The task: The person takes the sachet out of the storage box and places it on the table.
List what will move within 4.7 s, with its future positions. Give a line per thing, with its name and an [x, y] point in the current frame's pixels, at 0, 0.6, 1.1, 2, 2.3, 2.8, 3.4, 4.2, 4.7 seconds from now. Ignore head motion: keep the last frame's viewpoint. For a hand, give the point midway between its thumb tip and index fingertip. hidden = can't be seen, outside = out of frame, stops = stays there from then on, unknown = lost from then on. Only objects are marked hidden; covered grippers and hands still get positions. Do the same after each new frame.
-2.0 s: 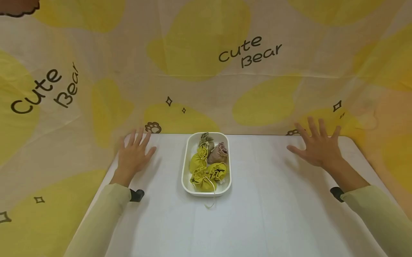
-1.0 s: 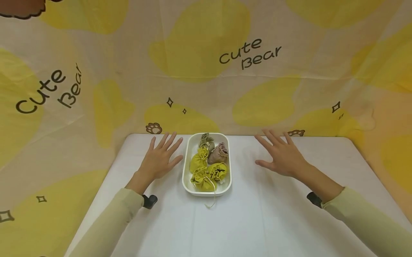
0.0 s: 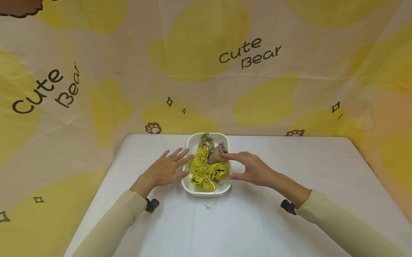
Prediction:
yellow drawstring sachet: [218, 171] [218, 171] [217, 172] [216, 172] [216, 170] [218, 162] [238, 152] [268, 155] [270, 158]
right hand: [224, 168] [215, 170] [213, 171] [214, 168] [214, 165] [217, 157] [237, 146] [269, 151] [269, 153]

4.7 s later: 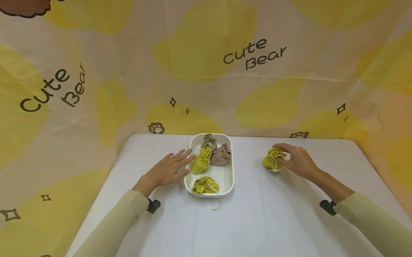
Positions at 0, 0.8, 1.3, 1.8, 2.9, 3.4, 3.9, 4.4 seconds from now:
yellow drawstring sachet: [206, 186] [206, 186] [206, 186] [206, 186] [204, 186] [208, 183] [216, 173] [225, 160]
right hand: [273, 154] [238, 158] [220, 168] [203, 181] [198, 185] [203, 178] [211, 168] [221, 154]

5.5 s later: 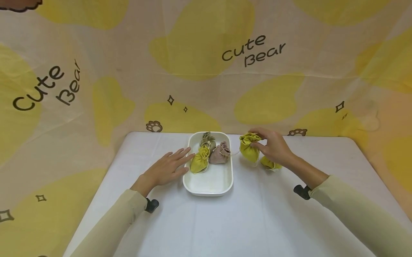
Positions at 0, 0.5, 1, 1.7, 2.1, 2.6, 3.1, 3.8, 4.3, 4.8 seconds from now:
yellow drawstring sachet: [250, 147] [255, 152] [258, 154] [255, 152] stops
right hand: [248, 139] [253, 142] [256, 144] [244, 142] [228, 145] [221, 149] [220, 149] [219, 150] [216, 149] [220, 143]

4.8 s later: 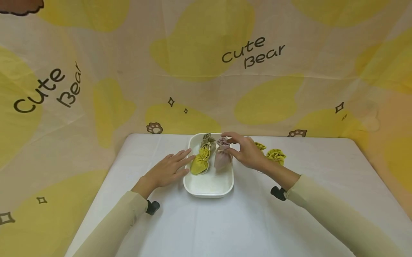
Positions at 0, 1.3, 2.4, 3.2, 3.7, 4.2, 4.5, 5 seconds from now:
pink drawstring sachet: [222, 155] [259, 164] [257, 171] [255, 181] stops
right hand: [221, 144] [258, 152] [255, 160] [236, 152] [217, 145] [207, 149] [204, 153] [202, 155]

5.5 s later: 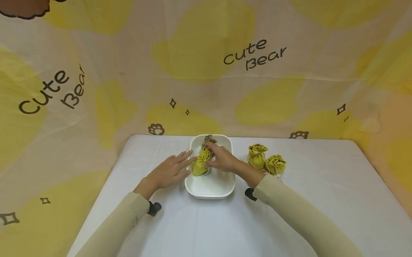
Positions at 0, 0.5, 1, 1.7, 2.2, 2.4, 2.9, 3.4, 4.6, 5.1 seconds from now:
yellow drawstring sachet: [202, 163] [202, 164] [209, 166] [213, 156] [222, 147] [228, 144] [238, 140] [240, 143] [235, 151] [235, 151]
right hand: [201, 155] [200, 155] [201, 153] [207, 142] [217, 131] [224, 128] [234, 125] [237, 129] [229, 136] [213, 137]

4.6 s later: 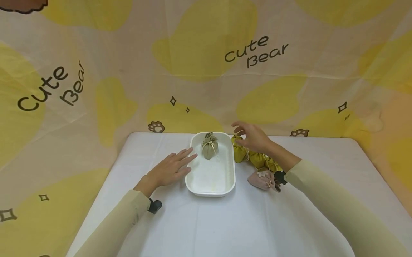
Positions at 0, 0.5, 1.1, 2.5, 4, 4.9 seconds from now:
grey-green drawstring sachet: [210, 146] [210, 146] [209, 145] [208, 151] [221, 148] [243, 157]
right hand: [230, 134] [213, 135] [206, 138] [204, 143] [217, 135] [241, 144]

